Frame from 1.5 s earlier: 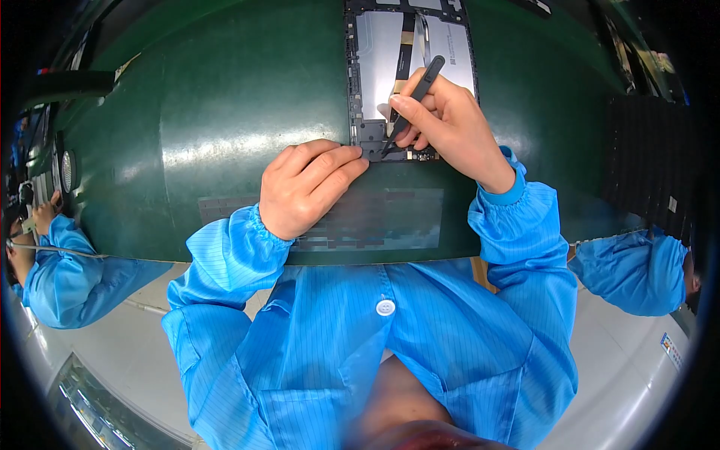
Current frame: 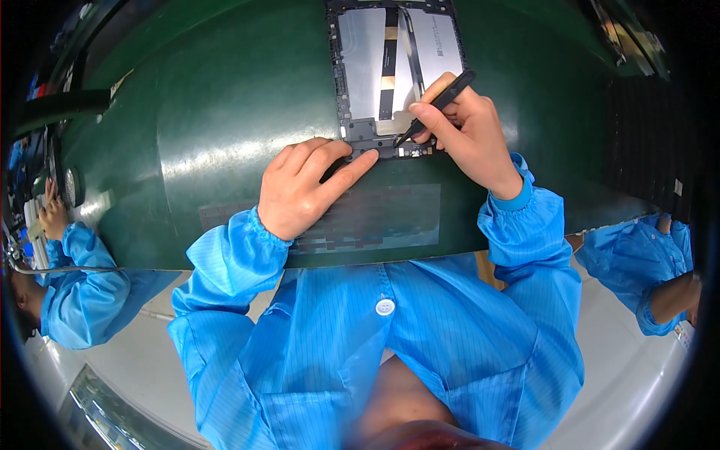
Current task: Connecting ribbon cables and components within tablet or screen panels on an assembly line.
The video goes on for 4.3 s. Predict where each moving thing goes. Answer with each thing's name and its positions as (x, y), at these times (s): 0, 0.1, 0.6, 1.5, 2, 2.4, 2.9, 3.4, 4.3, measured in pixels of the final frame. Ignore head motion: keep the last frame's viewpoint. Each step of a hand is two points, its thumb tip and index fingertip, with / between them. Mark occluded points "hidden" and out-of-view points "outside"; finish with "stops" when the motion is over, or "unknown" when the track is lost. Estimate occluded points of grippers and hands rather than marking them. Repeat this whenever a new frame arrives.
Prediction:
black tweezers: (434, 108) (433, 104) (411, 80) outside outside (490, 58) (500, 141) (530, 158) (428, 123)
open tablet panel with ribbon cables: (396, 67) (393, 62) (362, 51) outside stops
open tablet panel with ribbon cables: hidden hidden outside outside outside (416, 7) (427, 64) (437, 59) (432, 55)
left hand: (334, 182)/(372, 154) (333, 178)/(371, 151) (304, 175)/(323, 152) outside outside (347, 55)/(340, 25) (365, 157)/(354, 89) (390, 174)/(399, 123) (387, 150)/(389, 140)
right hand: (413, 108)/(419, 111) (411, 104)/(417, 108) (405, 67)/(403, 71) outside outside (460, 63)/(485, 27) (465, 151)/(493, 99) (488, 137)/(508, 110) (412, 152)/(405, 120)

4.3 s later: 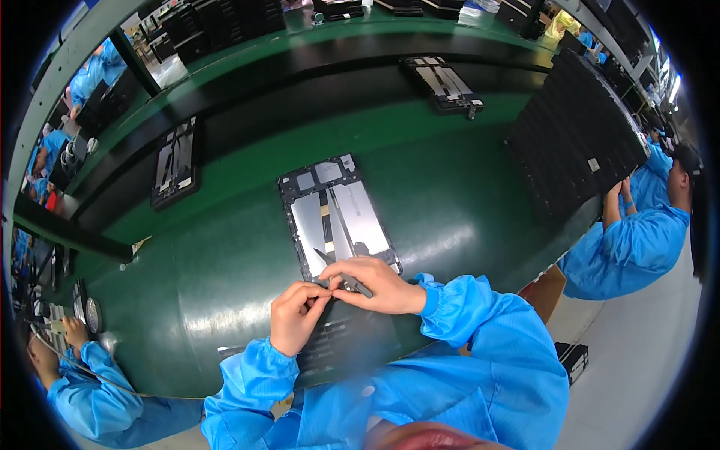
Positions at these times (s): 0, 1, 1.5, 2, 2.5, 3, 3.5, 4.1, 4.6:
black tweezers: (341, 273) (347, 270) (345, 277) (342, 277) (342, 278) (341, 278) (360, 300) (376, 291) (382, 283)
left hand: (326, 299)/(325, 291) (326, 301)/(321, 287) (327, 307)/(323, 300) (323, 311)/(325, 301) (313, 320)/(328, 299) stops
right hand: (337, 295)/(324, 277) (338, 290)/(325, 272) (339, 295)/(324, 278) (337, 294)/(321, 278) (338, 292)/(322, 278) (335, 293)/(321, 279) (363, 306)/(342, 297) (361, 299)/(350, 289) (364, 291)/(354, 284)

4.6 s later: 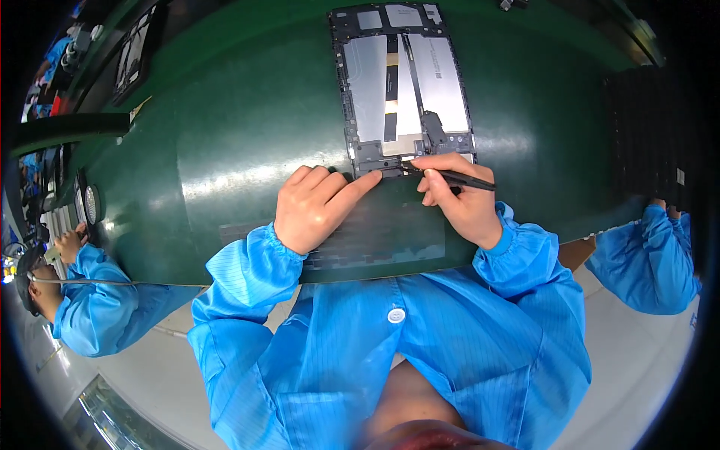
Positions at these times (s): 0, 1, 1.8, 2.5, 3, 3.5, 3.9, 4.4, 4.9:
black tweezers: (450, 177) (437, 179) (437, 185) (421, 119) (407, 124) (406, 122) (405, 121) (404, 120) (424, 128)
left hand: (346, 198)/(375, 175) (348, 205)/(370, 186) (372, 245)/(396, 226) (356, 207)/(370, 191) (344, 197)/(360, 179) (344, 195)/(357, 177) (343, 195)/(357, 176) (340, 196)/(359, 174) (341, 200)/(366, 178)
right hand: (424, 180)/(414, 167) (420, 183)/(405, 166) (416, 196)/(425, 186) (401, 121)/(406, 124) (385, 123)/(393, 125) unknown

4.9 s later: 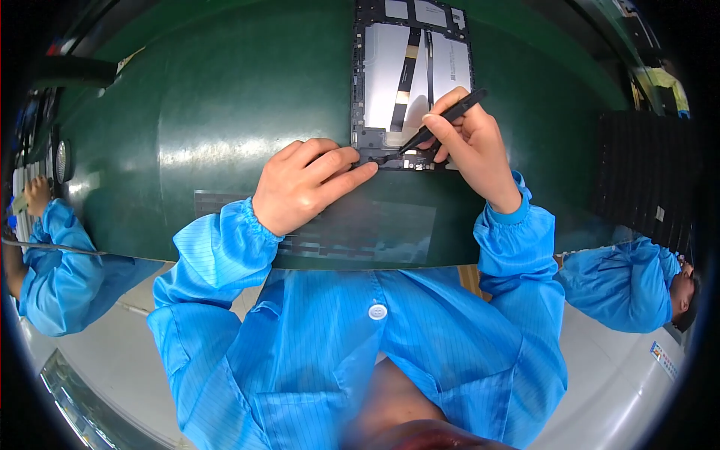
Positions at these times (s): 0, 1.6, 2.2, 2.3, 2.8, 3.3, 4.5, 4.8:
black tweezers: (439, 124) (444, 120) (495, 106) (520, 111) (512, 88) (505, 87) stops
open tablet panel with ribbon cables: (412, 79) (419, 78) (475, 27) (477, 22) (470, 27) (481, 27) outside outside
left hand: (337, 184)/(370, 164) (349, 178)/(388, 161) (431, 113)/(458, 85) (441, 112)/(467, 84) (442, 111)/(461, 92) (440, 115)/(465, 94) outside outside
right hand: (425, 117)/(428, 118) (424, 118)/(433, 123) (492, 95)/(477, 76) (516, 92)/(504, 75) (499, 75)/(512, 60) (495, 76)/(508, 65) stops

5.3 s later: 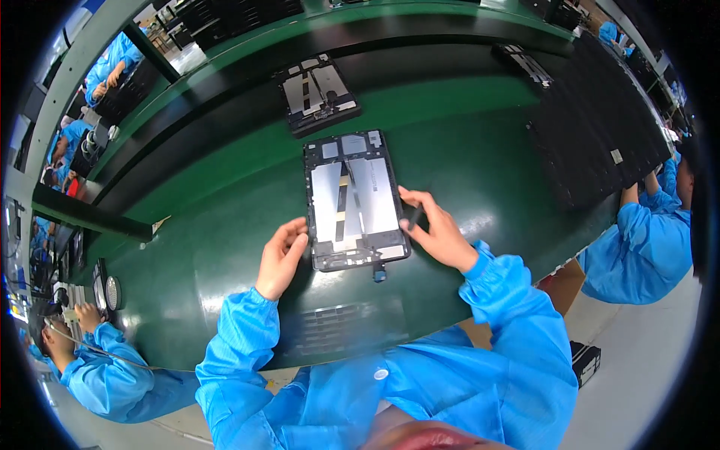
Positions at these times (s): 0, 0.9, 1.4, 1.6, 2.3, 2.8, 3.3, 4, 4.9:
black tweezers: (416, 216) (432, 233) (392, 252) (367, 258) (371, 258) (381, 255) (389, 264) (406, 272) (386, 272)
left hand: (304, 239)/(299, 219) (334, 284)/(320, 243) (336, 273)/(333, 259) (341, 277)/(336, 268) (330, 295)/(340, 275) (332, 294)/(345, 273) (338, 284)/(348, 266) (337, 289)/(350, 272) (328, 298)/(342, 271)
right hand: (402, 227)/(404, 198) (409, 260)/(417, 228) (375, 260)/(367, 238) (355, 268)/(351, 252) (356, 270)/(349, 253) (365, 266)/(359, 250) (385, 266)/(365, 260) (393, 267)/(374, 257) (368, 272)/(360, 263)

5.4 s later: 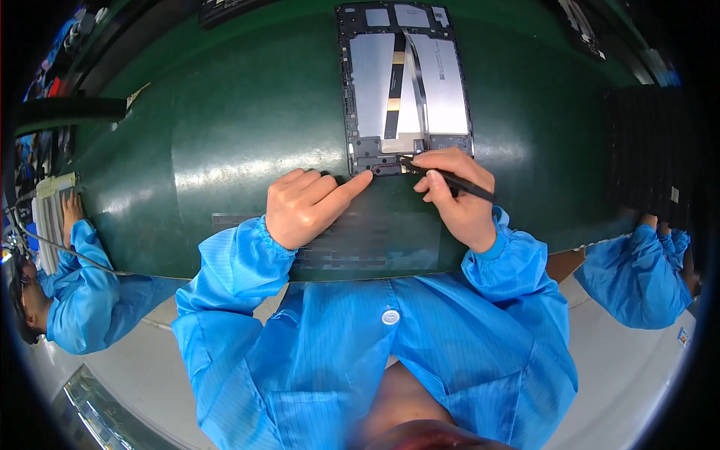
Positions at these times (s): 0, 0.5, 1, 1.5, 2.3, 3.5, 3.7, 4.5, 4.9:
black tweezers: (450, 180) (413, 196) (433, 183) (467, 179) (421, 204) (400, 115) (400, 114) (439, 128) (435, 129)
clear sheet of black tape strips: (328, 243) (328, 243) (326, 233) (342, 207) (340, 218) stops
left hand: (336, 197)/(365, 174) (331, 191)/(359, 174) (347, 247)/(370, 232) (354, 216)/(373, 193) (357, 249)/(393, 236) (338, 192)/(355, 173) (339, 191)/(357, 171) (337, 197)/(368, 176) (336, 195)/(366, 174)
right hand: (424, 174)/(416, 160) (389, 196)/(380, 178) (416, 184)/(401, 176) (447, 180)/(435, 178) (401, 215)/(412, 207) (378, 115)/(385, 119) (378, 114)/(385, 119) (421, 125)/(425, 126) (416, 130)/(420, 129)

